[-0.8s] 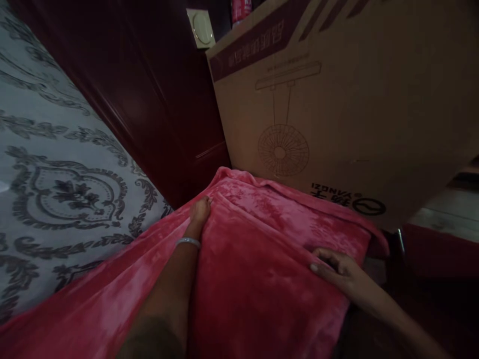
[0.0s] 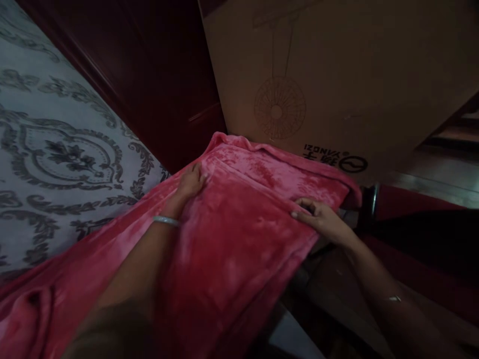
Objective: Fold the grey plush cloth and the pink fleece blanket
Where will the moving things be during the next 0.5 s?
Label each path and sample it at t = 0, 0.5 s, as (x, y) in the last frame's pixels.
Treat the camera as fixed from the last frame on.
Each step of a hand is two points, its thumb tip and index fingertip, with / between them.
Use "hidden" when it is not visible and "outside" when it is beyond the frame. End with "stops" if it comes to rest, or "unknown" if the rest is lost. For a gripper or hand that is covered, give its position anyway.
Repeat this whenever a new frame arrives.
pink fleece blanket: (210, 244) (173, 277)
left hand: (206, 177)/(201, 166) (216, 303)/(216, 266)

